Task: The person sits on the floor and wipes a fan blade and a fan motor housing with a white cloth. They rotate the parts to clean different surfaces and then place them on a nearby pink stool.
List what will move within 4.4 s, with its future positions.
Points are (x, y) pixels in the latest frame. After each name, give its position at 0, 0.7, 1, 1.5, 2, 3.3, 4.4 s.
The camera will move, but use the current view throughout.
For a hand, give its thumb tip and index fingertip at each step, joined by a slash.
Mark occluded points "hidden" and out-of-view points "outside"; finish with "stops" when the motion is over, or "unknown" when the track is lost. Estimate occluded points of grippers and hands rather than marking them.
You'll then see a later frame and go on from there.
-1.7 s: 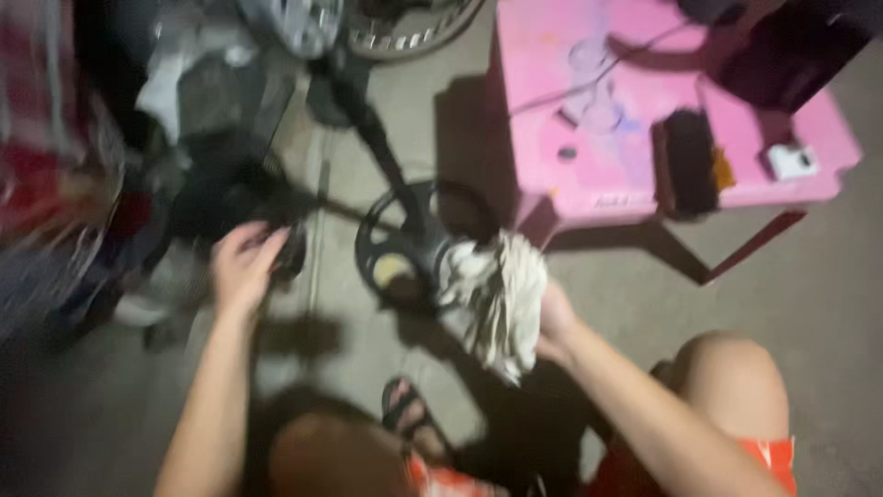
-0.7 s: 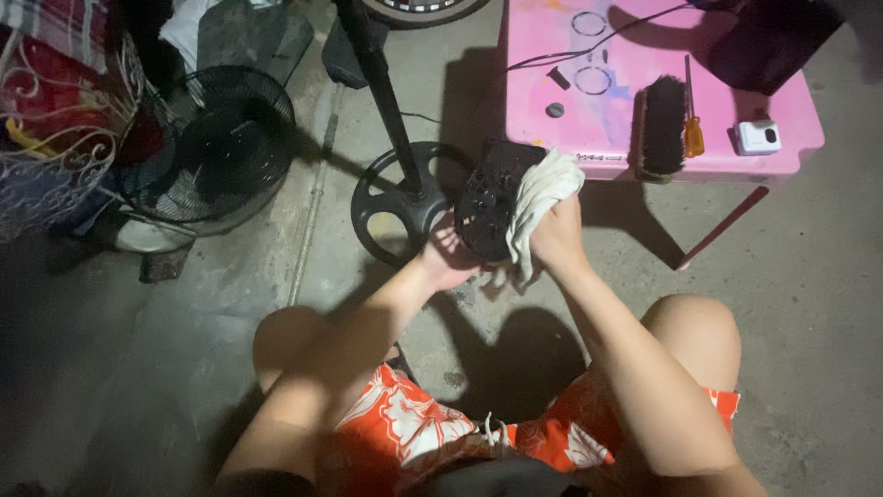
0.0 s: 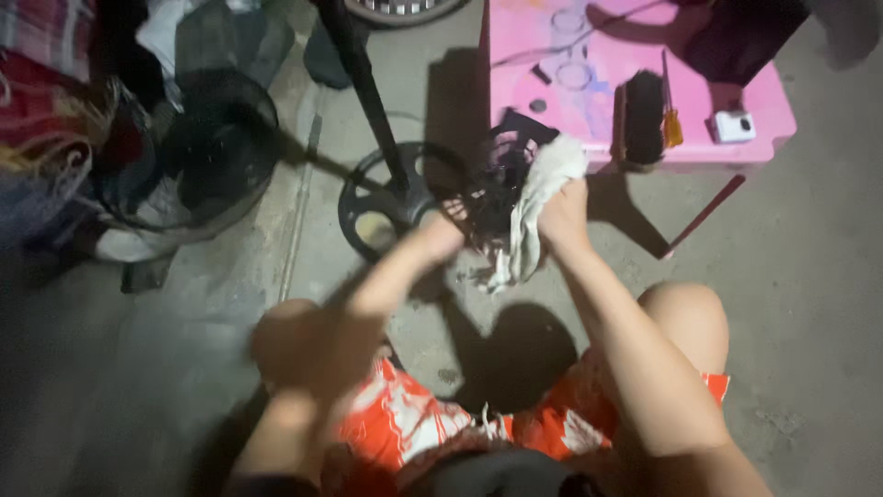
black round vented fan motor cover: (498, 179) (471, 197) (469, 233) (480, 193) (479, 186) (481, 152) (465, 151)
white cloth: (541, 197) (562, 180) (500, 184) (578, 175) (540, 178) (535, 193) (544, 185)
left hand: (469, 185)/(484, 199) (433, 149)/(471, 164) (452, 156)/(486, 173) (434, 164)/(475, 165) (436, 168)/(477, 173) (460, 181)/(457, 172) (447, 174)/(455, 182)
right hand: (545, 168)/(535, 170) (573, 150)/(558, 133) (505, 193)/(500, 183) (586, 153)/(570, 149) (533, 185)/(522, 185) (542, 181)/(532, 168) (558, 164)/(543, 156)

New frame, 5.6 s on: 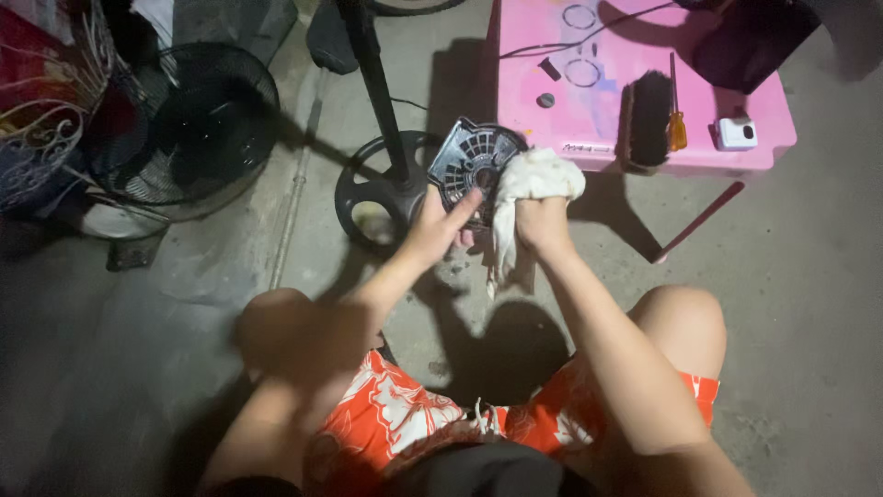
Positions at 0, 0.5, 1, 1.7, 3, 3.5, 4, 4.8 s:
black round vented fan motor cover: (477, 168) (475, 166) (479, 167) (476, 164) (472, 171) (459, 164) (462, 157) (487, 168)
white cloth: (531, 185) (541, 176) (513, 205) (528, 181) (521, 183) (507, 184) (536, 165) (529, 180)
left hand: (472, 193)/(461, 187) (465, 190)/(449, 155) (466, 194)/(462, 194) (463, 182)/(446, 150) (481, 181)/(465, 135) (462, 166)/(458, 130) (422, 142)/(429, 118) (465, 182)/(457, 136)
right hand: (525, 186)/(515, 175) (523, 186)/(524, 165) (522, 187)/(511, 180) (517, 181)/(509, 170) (483, 163)/(497, 142) (479, 158)/(494, 135) (553, 135)/(524, 134) (518, 171)/(511, 162)

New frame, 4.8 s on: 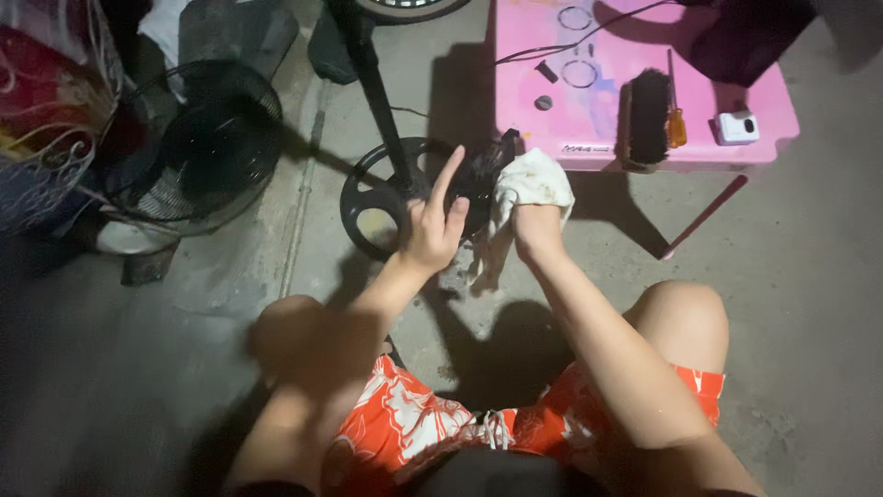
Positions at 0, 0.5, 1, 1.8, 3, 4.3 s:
black round vented fan motor cover: (483, 179) (497, 194) (471, 173) (460, 155) (458, 149) (443, 157)
white cloth: (527, 188) (523, 198) (493, 212) (525, 159) (498, 184) (517, 177)
left hand: (462, 194)/(453, 149) (477, 220)/(469, 177) (442, 179)/(435, 149) (449, 148)/(432, 121) (432, 155)/(423, 131) (443, 175)/(460, 180)
right hand: (516, 179)/(509, 170) (512, 170)/(501, 169) (484, 198)/(476, 184) (502, 170)/(496, 171) (488, 171)/(482, 164) (562, 147)/(494, 141)

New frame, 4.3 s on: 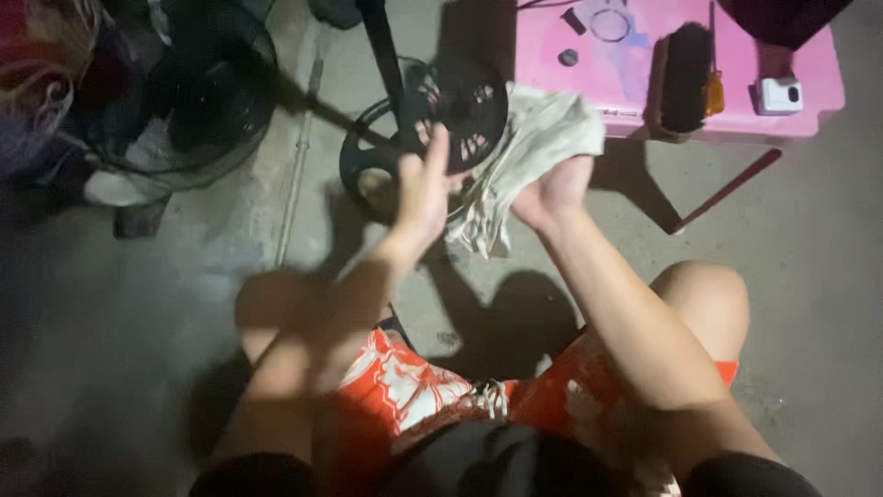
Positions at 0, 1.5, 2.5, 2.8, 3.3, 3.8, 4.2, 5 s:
black round vented fan motor cover: (453, 116) (446, 148) (434, 110) (441, 104) (477, 139) (452, 155) (442, 136) (442, 133)
white cloth: (535, 142) (511, 154) (526, 158) (521, 162) (524, 144) (521, 149) (532, 150) (488, 174)
left hand: (452, 137)/(470, 143) (485, 172)/(451, 112) (404, 128)/(421, 112) (410, 129)/(428, 115) (470, 185)/(457, 144) (425, 151)/(431, 151) (401, 136)/(422, 115) (404, 145)/(423, 120)
right hand: (590, 109)/(512, 99) (566, 133)/(512, 123) (578, 120)/(509, 105) (559, 121)/(498, 112) (507, 151)/(500, 140) (495, 161)/(489, 151) (525, 121)/(507, 126) (474, 183)/(467, 173)

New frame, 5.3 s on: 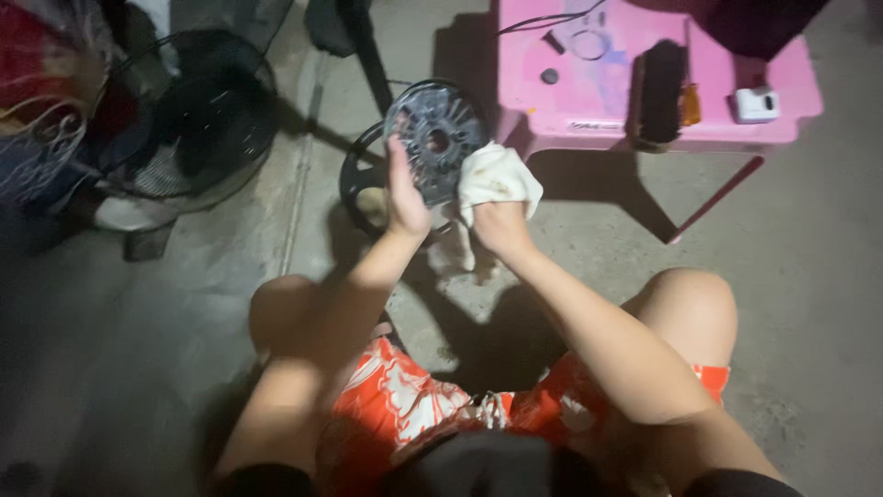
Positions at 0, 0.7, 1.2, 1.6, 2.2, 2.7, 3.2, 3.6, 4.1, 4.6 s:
black round vented fan motor cover: (436, 141) (444, 126) (406, 117) (435, 136) (443, 138) (427, 130) (406, 120) (426, 131) (448, 125) (381, 128)
white cloth: (495, 182) (481, 177) (502, 164) (485, 166) (536, 158) (473, 176) (523, 161) (514, 184) (504, 166) (492, 181)
left hand: (388, 145)/(413, 122) (412, 155)/(438, 139) (349, 126)/(394, 100) (384, 136)/(452, 130) (438, 154)/(425, 130) (421, 127)/(490, 143) (346, 106)/(396, 83) (351, 101)/(402, 64) (383, 111)/(399, 74) (330, 119)/(397, 76)
right hand: (475, 184)/(467, 180) (461, 183)/(462, 169) (507, 155)/(495, 148) (456, 213)/(448, 198) (500, 176)/(481, 173) (458, 188)/(437, 190) (588, 137)/(552, 124) (554, 145)/(512, 136) (497, 166)/(481, 166) (509, 192)/(483, 183)

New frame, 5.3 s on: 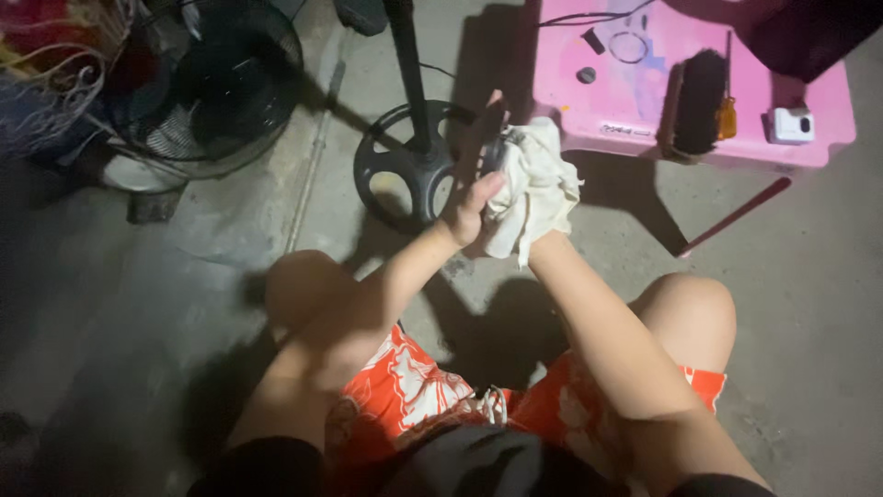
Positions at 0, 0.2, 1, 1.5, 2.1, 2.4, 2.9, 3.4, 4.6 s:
black round vented fan motor cover: (491, 149) (495, 147) (457, 159) (487, 148) (499, 144) (490, 146) (483, 138) (482, 186) (504, 153)
white cloth: (533, 186) (534, 178) (541, 185) (558, 163) (564, 156) (564, 150) (575, 143) (556, 174) (577, 156)
left hand: (498, 180)/(496, 104) (496, 179)/(486, 95) (405, 123)/(483, 101) (471, 162)/(462, 142) (477, 175)/(479, 161) (484, 182)/(483, 188) (469, 171)/(475, 173) (468, 198)/(464, 184) (479, 186)/(483, 166)
right hand: (478, 178)/(480, 157) (493, 157)/(493, 142) (506, 156)/(496, 161) (531, 146)/(535, 143) (538, 151)/(544, 142) (525, 153)/(536, 135) (538, 154)/(550, 127) (524, 182)/(526, 152) (539, 153)/(546, 126)

